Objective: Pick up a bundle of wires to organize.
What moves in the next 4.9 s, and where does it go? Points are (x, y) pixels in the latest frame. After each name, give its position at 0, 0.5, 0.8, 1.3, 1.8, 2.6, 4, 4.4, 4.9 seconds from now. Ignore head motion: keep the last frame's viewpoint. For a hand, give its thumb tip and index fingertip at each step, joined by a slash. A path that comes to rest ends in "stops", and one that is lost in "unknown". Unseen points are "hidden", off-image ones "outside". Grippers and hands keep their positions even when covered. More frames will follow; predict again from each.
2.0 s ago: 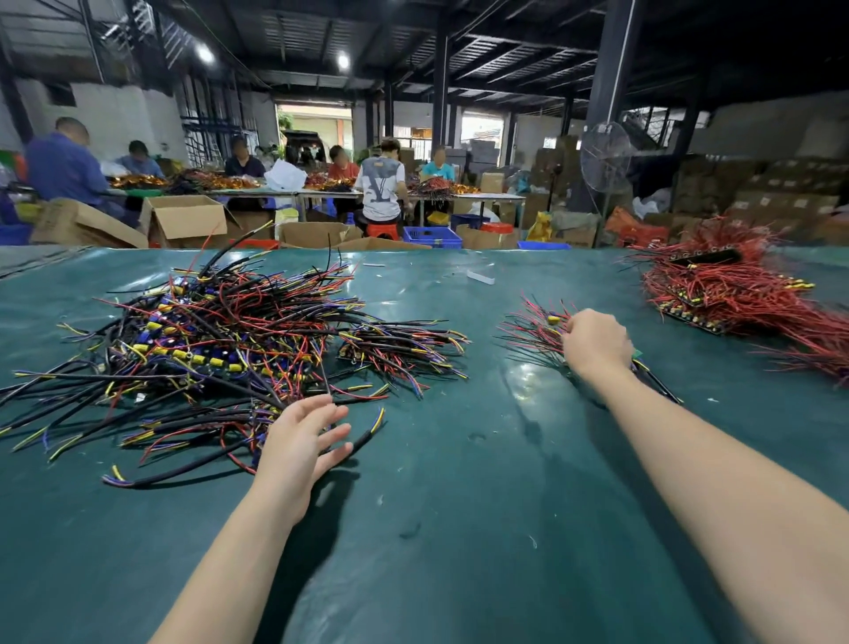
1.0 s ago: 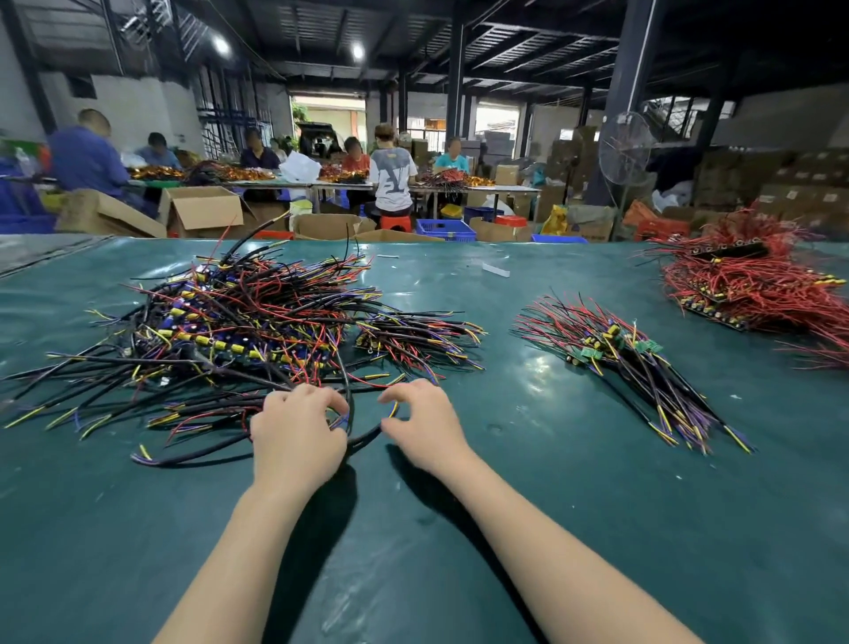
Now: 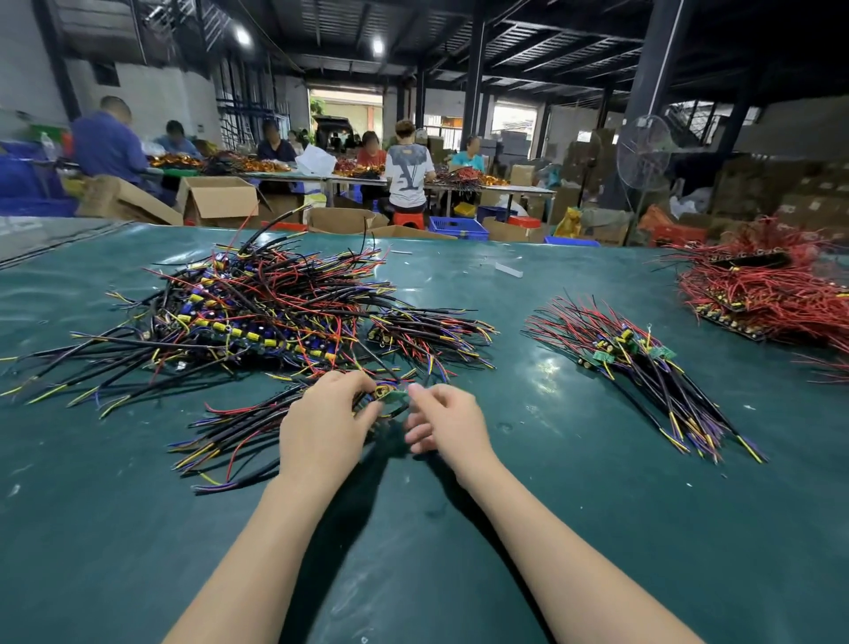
small circuit board with red and black wires: (397, 401) (420, 377) (413, 387) (415, 377) (414, 372) (407, 386) (465, 385) (471, 381) (474, 382)
small circuit board with red and black wires: (385, 396) (409, 364) (396, 374) (389, 364) (389, 361) (381, 369) (388, 359) (425, 387) (421, 394)
strip of wired circuit boards: (276, 420) (294, 414) stops
left hand: (379, 389)/(373, 377) (376, 373)/(386, 394) (380, 374)/(361, 379) (399, 368)/(396, 384) (410, 368)/(412, 367) (394, 379)/(400, 380) (278, 330)/(308, 328) (353, 397)/(325, 311) (363, 352)/(374, 354)
right hand: (407, 386)/(410, 403) (407, 389)/(405, 394) (407, 384)/(400, 408) (414, 386)/(417, 378) (411, 376)/(411, 377) (412, 391)/(396, 386) (463, 376)/(454, 366) (473, 363)/(464, 363) (473, 364)/(463, 365)

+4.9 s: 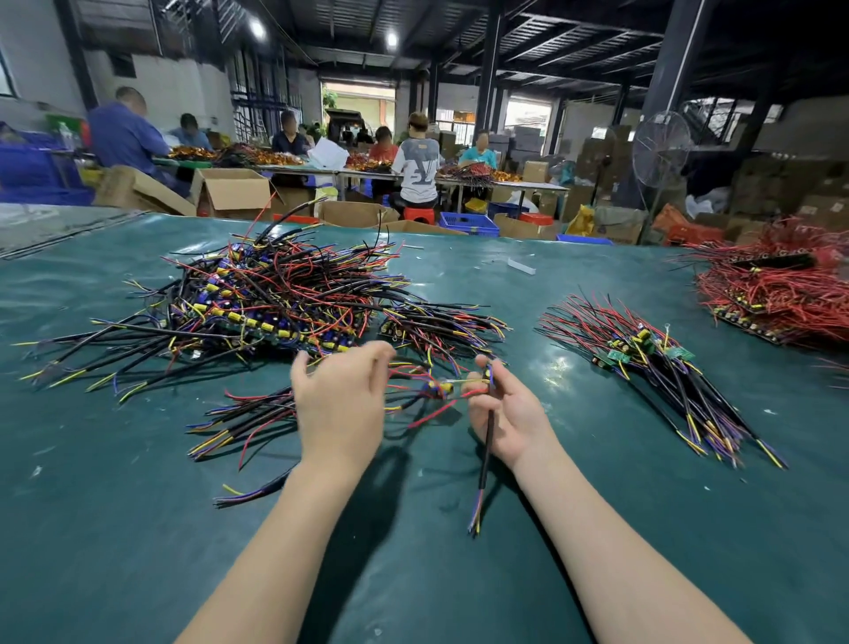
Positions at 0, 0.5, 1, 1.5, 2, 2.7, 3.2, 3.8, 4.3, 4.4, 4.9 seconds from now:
small circuit board with red and black wires: (488, 378) (500, 365) (456, 386) (424, 395) (419, 391) (429, 391) (435, 398) (432, 411) (426, 435) stops
small circuit board with red and black wires: (435, 389) (401, 361) stops
left hand: (378, 346)/(389, 348) (391, 401)/(399, 377) (459, 414)/(459, 409) (406, 409)/(409, 385) (427, 401)/(424, 384) (434, 401)/(441, 395) (441, 411)/(445, 404) (428, 402)/(439, 409) (436, 419)/(442, 422) (440, 422)/(442, 424) (437, 411)/(458, 417)
right hand: (488, 361)/(478, 362) (499, 350)/(494, 341) (452, 361)/(451, 376) (418, 410)/(432, 399) (458, 363)/(487, 383) (431, 387)/(422, 381) (439, 379)/(436, 379) (439, 374)/(442, 384) (447, 377)/(452, 381) (453, 377)/(461, 381) (480, 363)/(478, 368)

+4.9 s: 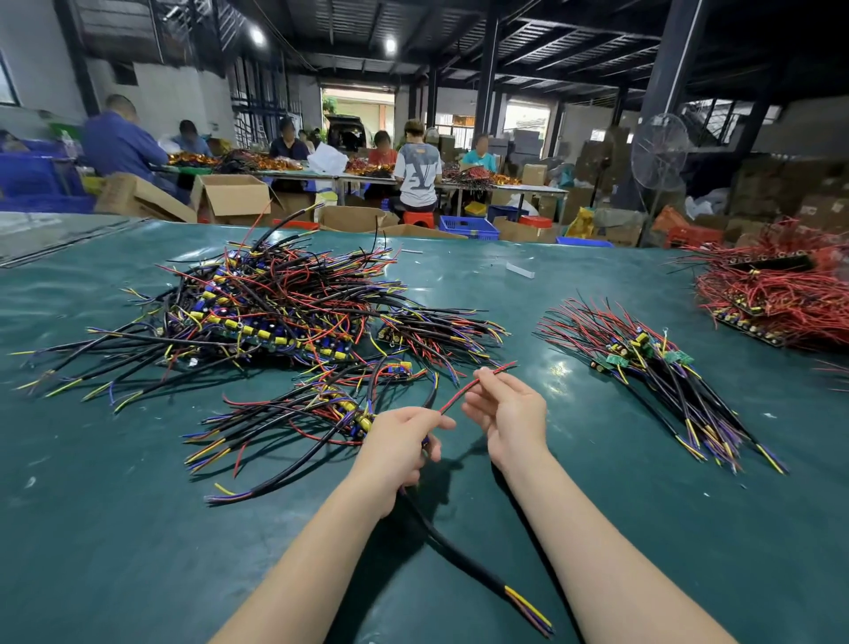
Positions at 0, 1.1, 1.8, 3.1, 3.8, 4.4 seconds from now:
small circuit board with red and black wires: (423, 444) (402, 428) (425, 428) (441, 440) (437, 417) (468, 478)
left hand: (433, 418)/(455, 424) (410, 410)/(429, 404) (433, 412)/(455, 407) (449, 446)/(467, 432) (442, 419)/(443, 411) (484, 477)/(481, 463)
right hand: (477, 369)/(475, 374) (402, 401)/(403, 402) (433, 382)/(434, 392) (500, 355)/(498, 360) (431, 390)/(436, 397) (500, 364)/(502, 369)

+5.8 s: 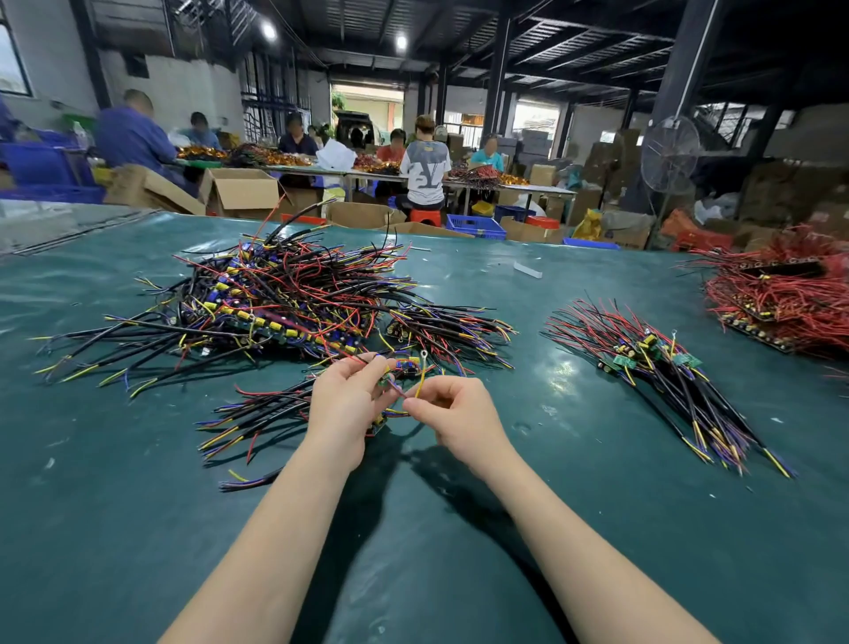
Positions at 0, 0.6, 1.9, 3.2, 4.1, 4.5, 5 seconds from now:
small circuit board with red and black wires: (385, 381) (383, 373) (377, 376) (283, 367) (421, 397) (432, 395) (442, 390)
left hand: (385, 355)/(381, 356) (385, 345)/(388, 339) (397, 374)/(379, 361) (300, 362)/(271, 356) (426, 417)/(427, 391) (430, 405)/(422, 428) (430, 398)/(433, 413)
right hand: (403, 403)/(408, 410) (406, 394)/(401, 399) (401, 405)/(390, 410) (377, 444)/(375, 461) (421, 383)/(422, 394) (430, 383)/(428, 386) (438, 377)/(437, 379)

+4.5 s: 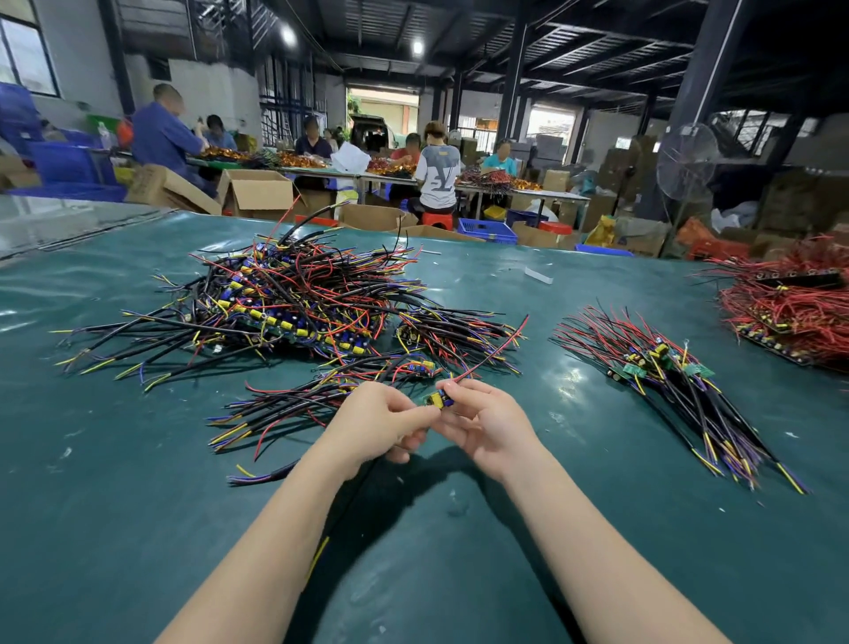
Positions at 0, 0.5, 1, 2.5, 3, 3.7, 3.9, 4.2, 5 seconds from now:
small circuit board with red and black wires: (439, 398) (449, 393) (443, 386) (529, 390) (493, 388) (443, 401) (447, 405) (453, 411) (477, 451)
left hand: (437, 408)/(429, 431) (437, 402)/(440, 416) (439, 390)/(442, 410) (466, 435)/(468, 462) (360, 366)/(350, 364) (441, 413)/(448, 418) (445, 417)/(452, 418) (450, 423)/(455, 425) (466, 469)/(470, 480)
right hand: (438, 386)/(436, 389) (446, 380)/(445, 383) (442, 378)/(443, 374) (529, 376)/(526, 378) (492, 374)/(497, 377) (442, 384)/(442, 375) (455, 385)/(458, 377) (471, 385)/(474, 377) (546, 385)/(548, 387)

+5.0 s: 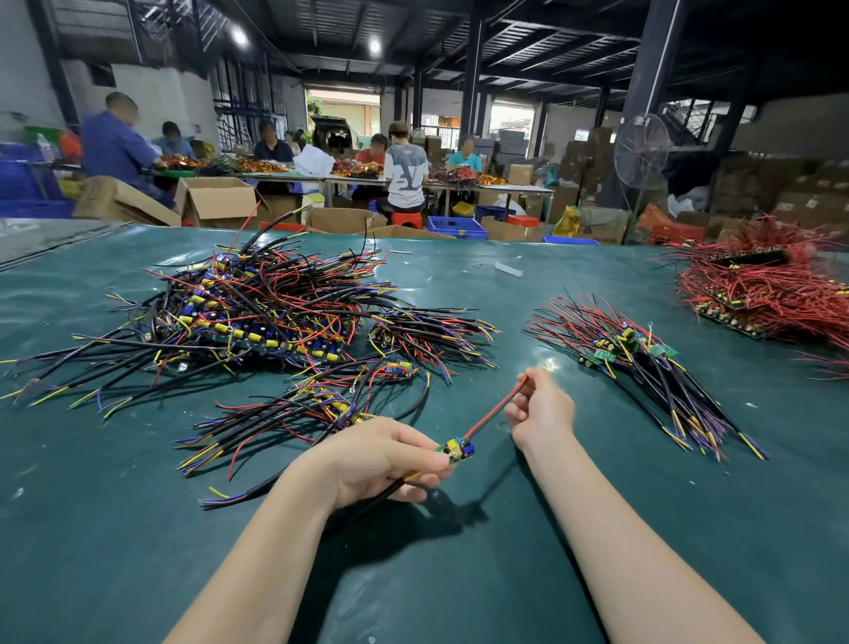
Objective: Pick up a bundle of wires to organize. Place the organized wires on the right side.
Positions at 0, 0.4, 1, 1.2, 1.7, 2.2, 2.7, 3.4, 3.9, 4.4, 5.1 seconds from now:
small circuit board with red and black wires: (456, 449) (452, 426) (373, 382) (417, 315) (617, 317) hidden hidden hidden hidden hidden hidden
strip of wired circuit boards: (300, 414) (300, 414) (300, 414) (300, 414) (300, 414) (300, 414) (281, 418) (297, 423) (290, 433) (285, 439) (271, 436)
small circuit board with red and black wires: hidden hidden hidden hidden hidden hidden (367, 415) (388, 410) (396, 399) (443, 372) (432, 439)
left hand: (447, 468)/(451, 480) (454, 456)/(450, 459) (382, 378)/(373, 382) (384, 352)/(393, 358) (387, 381)/(400, 387) (420, 423)/(429, 430) (369, 400)/(367, 398) (410, 405)/(384, 403) (393, 412)/(388, 377) (396, 390)/(397, 383) (381, 360)/(398, 378)
right hand: (520, 376)/(522, 379) (527, 370)/(533, 373) (389, 413)/(388, 418) (443, 346)/(439, 352) (636, 325)/(635, 328) (601, 360)/(596, 344) (396, 419)/(389, 402) (389, 390)/(409, 396) (399, 401)/(405, 396) (440, 368)/(448, 363) (417, 429)/(413, 451)

